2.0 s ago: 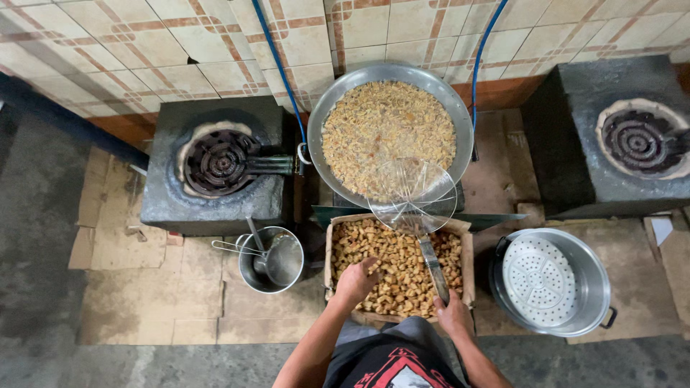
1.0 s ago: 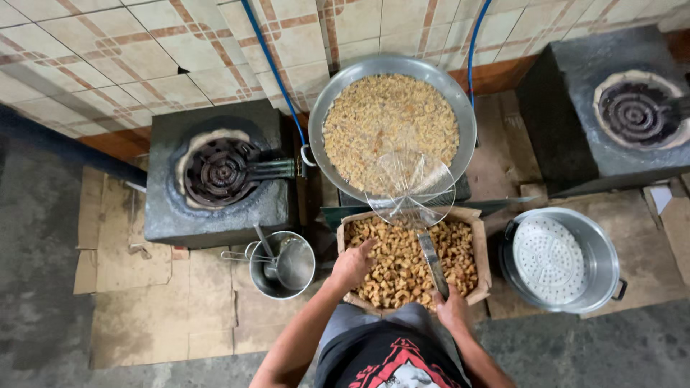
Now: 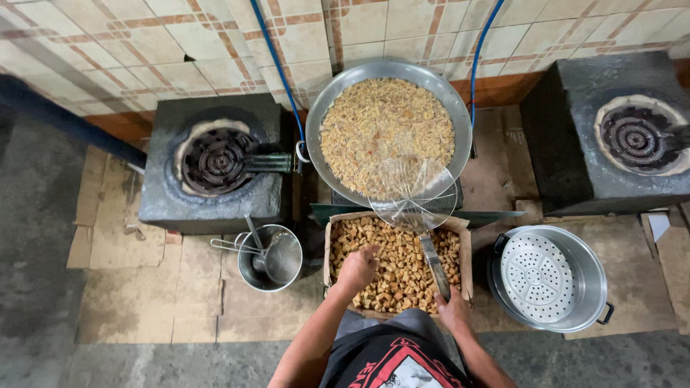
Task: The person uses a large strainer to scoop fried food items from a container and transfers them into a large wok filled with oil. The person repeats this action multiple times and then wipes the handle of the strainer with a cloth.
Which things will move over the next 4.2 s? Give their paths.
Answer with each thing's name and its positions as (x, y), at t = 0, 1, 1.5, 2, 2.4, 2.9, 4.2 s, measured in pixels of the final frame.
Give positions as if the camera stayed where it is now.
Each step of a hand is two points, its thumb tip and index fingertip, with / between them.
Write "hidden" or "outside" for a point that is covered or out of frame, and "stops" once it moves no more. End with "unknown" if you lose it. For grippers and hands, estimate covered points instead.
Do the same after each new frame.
large wire strainer with long handle: (413, 200) (406, 199) (411, 200) (404, 198) (400, 199) stops
left hand: (374, 260)/(377, 245) (363, 264)/(365, 249) (362, 270)/(364, 251) (363, 267)/(362, 254) (357, 259)/(360, 246) (359, 255)/(365, 236) (362, 259)/(360, 247)
right hand: (433, 289)/(448, 283) (420, 291)/(434, 287) (427, 294)/(443, 287) (427, 291)/(439, 286) (424, 291)/(438, 285) (414, 291)/(431, 286) (417, 289)/(434, 281)

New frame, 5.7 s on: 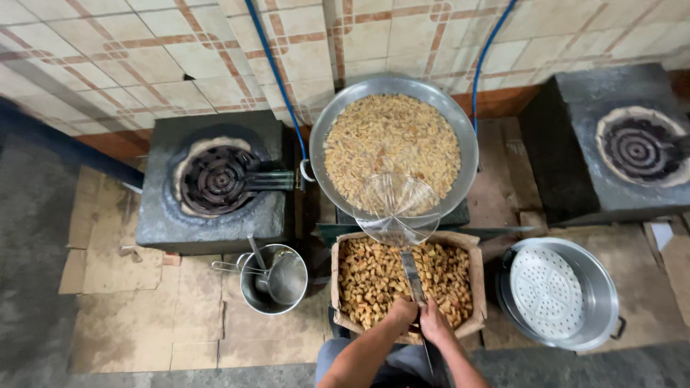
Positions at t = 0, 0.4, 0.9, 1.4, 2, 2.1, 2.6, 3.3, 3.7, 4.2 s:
large wire strainer with long handle: (398, 216) (400, 201) (390, 211) (357, 242) (351, 282) (355, 287) (360, 295) hidden hidden hidden
left hand: (424, 300)/(426, 300) (425, 294)/(429, 292) (433, 310)/(429, 303) (435, 315)/(426, 309) (441, 335)/(433, 337) (443, 337)/(436, 335) (368, 334)/(353, 335) outside outside outside
right hand: (421, 304)/(430, 295) (422, 301)/(428, 295) (424, 328)/(430, 310) (433, 337)/(430, 319) (420, 346)/(419, 323) (423, 336)/(421, 315) (358, 319)/(355, 302) (172, 381)/(159, 364) outside/(48, 374) outside

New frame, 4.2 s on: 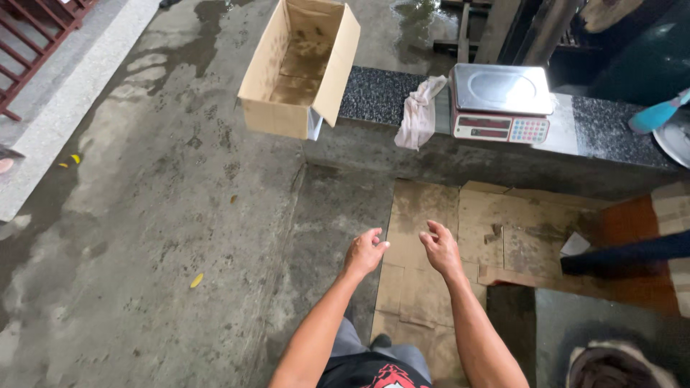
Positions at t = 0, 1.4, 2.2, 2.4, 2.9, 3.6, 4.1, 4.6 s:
white cloth: (419, 112) (396, 117) (430, 128) (458, 177) outside outside outside outside
left hand: (387, 247)/(378, 231) (380, 140)/(375, 137) (434, 136)/(442, 133) (468, 175)/(476, 179) outside outside outside outside
right hand: (423, 234)/(431, 222) (393, 128)/(395, 132) (460, 132)/(455, 129) (484, 199)/(484, 195) outside outside outside outside

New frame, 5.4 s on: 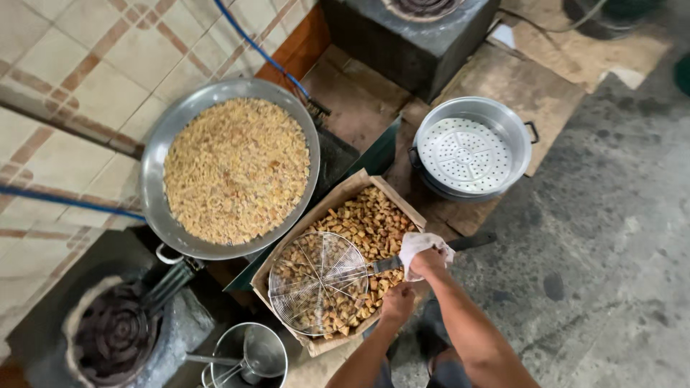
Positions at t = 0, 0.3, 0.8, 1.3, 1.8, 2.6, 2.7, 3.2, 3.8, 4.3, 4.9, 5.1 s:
large wire strainer with long handle: (323, 281) (321, 284) (318, 288) (281, 298) (204, 298) (230, 271) (233, 265) (243, 238) (258, 260) (264, 246) (265, 244) (271, 241)
white cloth: (423, 248) (410, 253) (408, 259) (409, 283) (343, 317) (336, 300) (346, 293) (393, 302) (463, 322) (447, 327) (420, 303) (456, 323)
left hand: (414, 290)/(413, 282) (410, 281)/(414, 279) (409, 286)/(416, 290) (375, 287)/(397, 291) (318, 306)/(338, 297) (316, 280)/(333, 275) (317, 276)/(333, 272) (327, 262)/(344, 264) (342, 275)/(354, 277) (343, 264)/(356, 267) (352, 265)/(366, 268) (355, 262)/(366, 265)
right hand: (404, 255)/(413, 246) (398, 270)/(406, 255) (404, 280)/(405, 263) (404, 311)/(394, 291) (347, 303)/(346, 294) (338, 305)/(337, 288) (355, 303)/(358, 288) (381, 296)/(370, 273) (461, 324)/(441, 306) (444, 320)/(429, 313) (411, 301)/(399, 299) (455, 314)/(443, 309)

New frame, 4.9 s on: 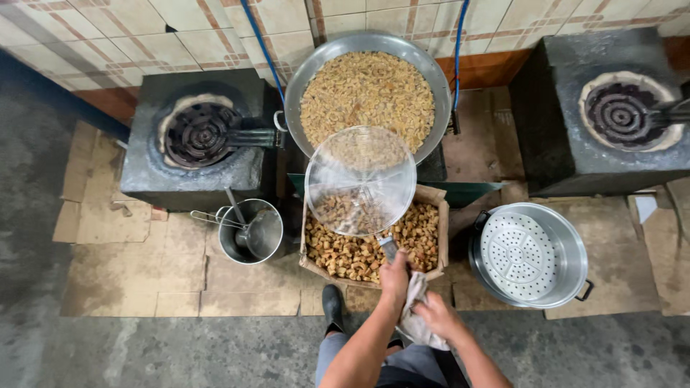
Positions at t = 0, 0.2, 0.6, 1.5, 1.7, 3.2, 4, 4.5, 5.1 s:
large wire strainer with long handle: (363, 188) (370, 189) (376, 183) (368, 179) (358, 179) (347, 152) (342, 134) (340, 130) (429, 62)
white cloth: (418, 314) (429, 346) (426, 293) (408, 273) (410, 291) (442, 297) (425, 327) (423, 308) (431, 266)
left hand: (404, 252)/(410, 263) (409, 252)/(413, 261) (418, 253)/(420, 257) (406, 241)/(414, 247) (402, 240)/(401, 241) (395, 231)/(402, 240) (402, 232)/(399, 239) (387, 230)/(405, 232) (399, 280)/(401, 276)
right hand: (415, 307)/(408, 299) (435, 341)/(428, 331) (422, 303)/(427, 283) (412, 276)/(414, 267) (420, 315)/(421, 287) (475, 274)/(461, 272) (435, 326)/(438, 309) (421, 295)/(414, 284) (435, 239)/(428, 234)

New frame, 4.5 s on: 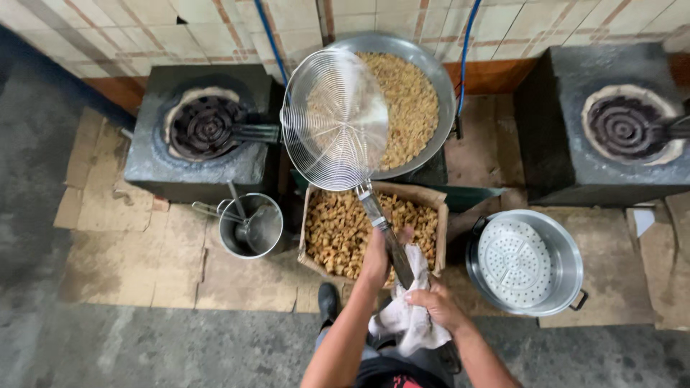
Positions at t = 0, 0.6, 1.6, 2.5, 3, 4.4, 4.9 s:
large wire strainer with long handle: (339, 128) (428, 65) (343, 206) (345, 223) (338, 228) stops
white cloth: (412, 310) (422, 268) (420, 321) (415, 288) (412, 268) (336, 268) (368, 246)
left hand: (380, 230)/(398, 234) (389, 281)/(392, 277) (402, 280)/(406, 284) (415, 282)/(419, 292) (397, 234)/(414, 241) (354, 271)/(338, 242) (360, 270)/(359, 249)
right hand: (410, 297)/(404, 287) (426, 241)/(420, 236) (409, 296)/(407, 311) (482, 315)/(475, 312) (439, 253)/(423, 247) (351, 243)/(336, 228) (381, 242)/(369, 227)

